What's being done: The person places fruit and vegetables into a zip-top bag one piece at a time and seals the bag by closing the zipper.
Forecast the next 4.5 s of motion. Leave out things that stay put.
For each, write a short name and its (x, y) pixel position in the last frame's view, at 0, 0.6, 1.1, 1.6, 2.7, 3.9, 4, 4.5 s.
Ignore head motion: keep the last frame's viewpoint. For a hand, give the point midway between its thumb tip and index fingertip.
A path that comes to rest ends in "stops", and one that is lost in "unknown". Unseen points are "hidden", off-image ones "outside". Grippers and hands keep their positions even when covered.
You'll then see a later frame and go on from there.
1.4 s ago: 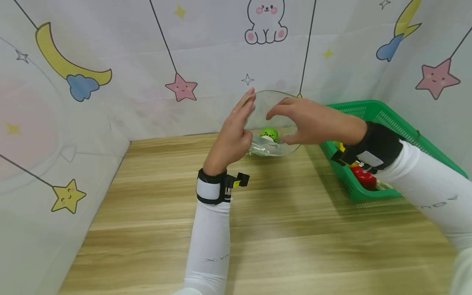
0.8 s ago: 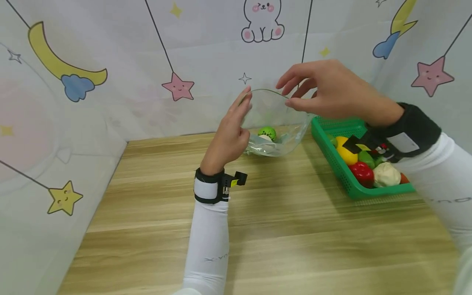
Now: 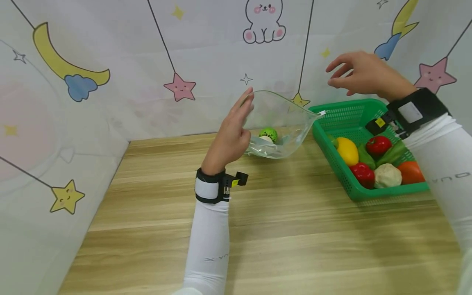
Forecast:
green chili pepper: (333, 143) (333, 143) (333, 143) (333, 143) (332, 136) (351, 93) (354, 86) (348, 55)
right hand: (323, 80) (330, 99) (323, 118) (318, 128) (320, 127) (335, 97) (336, 90) (327, 63)

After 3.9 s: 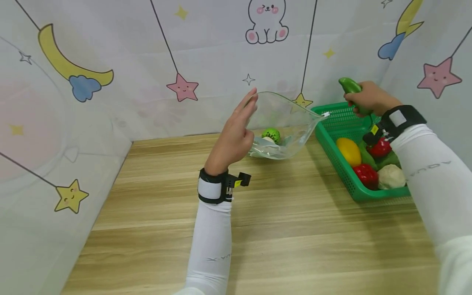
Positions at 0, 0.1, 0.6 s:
green chili pepper: (355, 93) (357, 86) (351, 55)
right hand: (338, 97) (340, 90) (330, 64)

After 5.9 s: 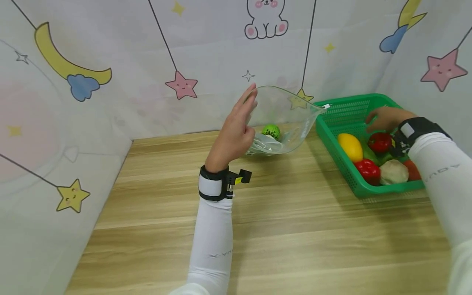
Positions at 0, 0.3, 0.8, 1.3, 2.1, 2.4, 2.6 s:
round red fruit: (380, 143) (380, 143) (379, 144) (376, 133) (379, 107) (376, 94) (374, 80)
right hand: (360, 128) (362, 137) (363, 144) (360, 134) (360, 108) (358, 94) (353, 81)

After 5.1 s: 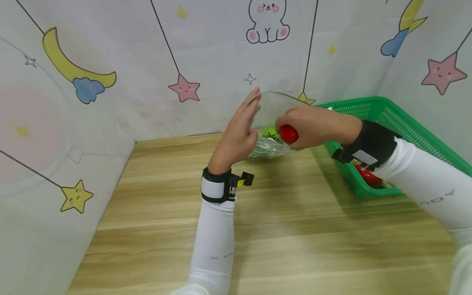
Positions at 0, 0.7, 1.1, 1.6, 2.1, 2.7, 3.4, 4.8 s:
clear zip-top bag: (277, 125) (277, 129) (283, 129) (287, 133) (285, 133) (282, 132) stops
round red fruit: (289, 134) (277, 156) stops
yellow mango: (352, 152) (352, 152) (352, 152) (352, 152) (352, 152) (352, 152) (352, 148) (356, 99)
right hand: (280, 142) (277, 134) (302, 101) (340, 102) (341, 123) (337, 142) (335, 146) (337, 96)

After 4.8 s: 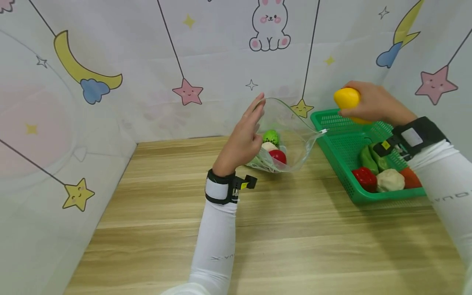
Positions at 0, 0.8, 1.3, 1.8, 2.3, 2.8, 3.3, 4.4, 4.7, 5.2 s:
yellow mango: (352, 104) (325, 85) (303, 99) (281, 123) (276, 132) (277, 138) (278, 132) (280, 157) stops
right hand: (334, 103) (308, 90) (287, 105) (267, 128) (266, 137) (268, 143) (271, 131) (270, 134) (273, 133) (295, 102)

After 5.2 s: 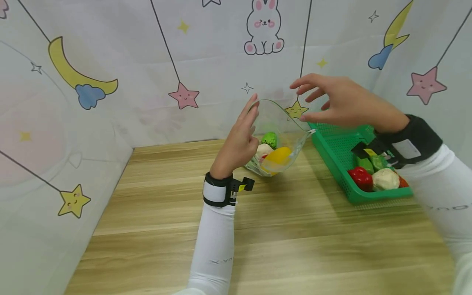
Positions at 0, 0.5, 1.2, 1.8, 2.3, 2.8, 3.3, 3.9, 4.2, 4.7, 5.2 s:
green chili pepper: (377, 161) (377, 161) (377, 161) (377, 161) (375, 158) (375, 155) (378, 134) (358, 100) (335, 88) (297, 95) (270, 122)
right hand: (290, 104) (330, 97) (355, 126) (362, 141) (361, 146) (360, 146) (360, 129) (340, 92) (318, 79) (281, 89) (261, 119)

